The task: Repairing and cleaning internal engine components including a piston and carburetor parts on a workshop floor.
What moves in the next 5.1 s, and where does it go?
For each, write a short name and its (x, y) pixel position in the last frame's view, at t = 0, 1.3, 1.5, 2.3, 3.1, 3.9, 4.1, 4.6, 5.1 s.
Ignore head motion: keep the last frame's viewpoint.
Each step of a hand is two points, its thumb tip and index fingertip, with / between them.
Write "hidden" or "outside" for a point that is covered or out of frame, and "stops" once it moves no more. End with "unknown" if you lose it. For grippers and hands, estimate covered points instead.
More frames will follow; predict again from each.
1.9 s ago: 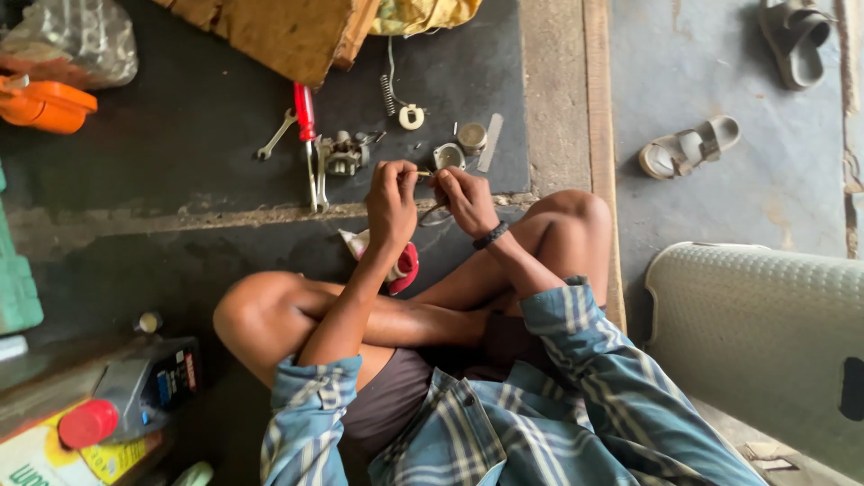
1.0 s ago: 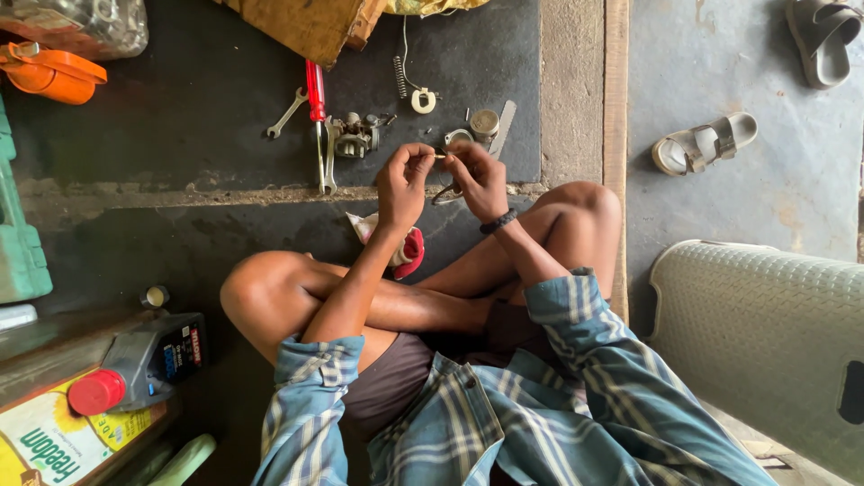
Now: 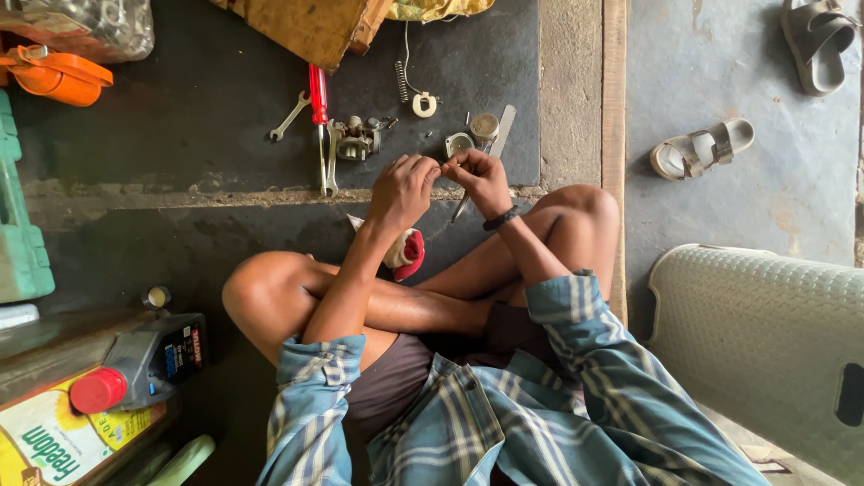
metal piston: (483, 127) (483, 127) (483, 127) (483, 127) (483, 127) (483, 127) (483, 127) (499, 122) (451, 157)
coiled wire cable: (460, 205) (496, 171) (479, 185) (467, 226) (479, 202) stops
left hand: (437, 168)/(434, 170) (416, 174)/(410, 173) (428, 192)/(425, 194) (414, 180)/(412, 173) (402, 150)/(396, 147) (331, 123)/(340, 124) (349, 125)/(355, 124) (398, 137)/(398, 136) (442, 156)/(448, 138)
right hand: (450, 166)/(449, 164) (523, 122)/(518, 124) (488, 142)/(482, 142) (434, 220)/(433, 208) (502, 129)/(504, 129) (496, 147)/(508, 117) (493, 154)/(489, 116) (502, 122)/(513, 114) (466, 156)/(463, 146)

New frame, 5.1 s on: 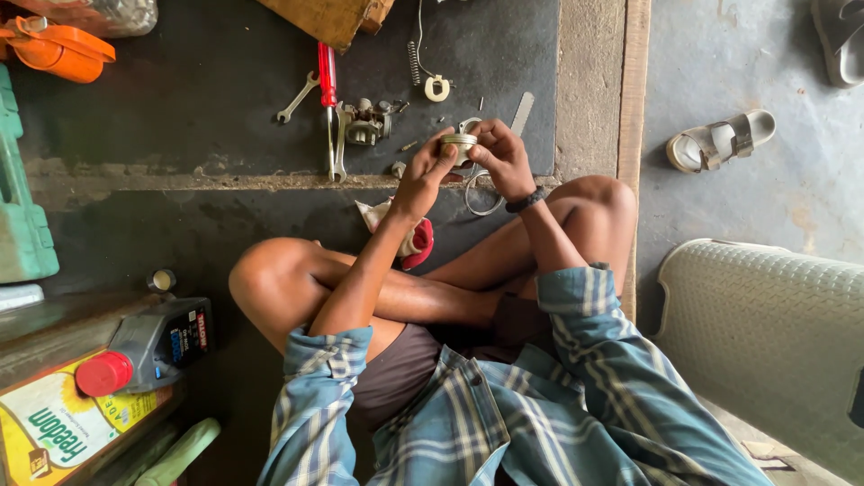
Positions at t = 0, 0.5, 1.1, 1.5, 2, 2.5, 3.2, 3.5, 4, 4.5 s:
metal piston: (458, 147) (449, 146) (471, 167) (458, 163) (456, 172) (431, 184) (442, 188) (441, 189) (444, 193) (448, 193)
flat metal blade: (520, 117) (520, 117) (520, 117) (527, 125) hidden (533, 146) (440, 160) (432, 164) (450, 170) (453, 168)
left hand: (449, 146)/(455, 127) (445, 150)/(445, 134) (477, 197)/(466, 142) (457, 172)/(459, 140) (479, 195)/(459, 154) (467, 215)/(432, 164) (475, 229)/(452, 167) (474, 225)/(451, 169) (481, 233)/(454, 173) (484, 232)/(456, 172)
right hand: (474, 146)/(470, 136) (520, 139)/(538, 137) (507, 142)/(525, 142) (518, 140)/(530, 135) (523, 145)/(521, 141) (486, 209)/(488, 194) (476, 212)/(478, 198) stops

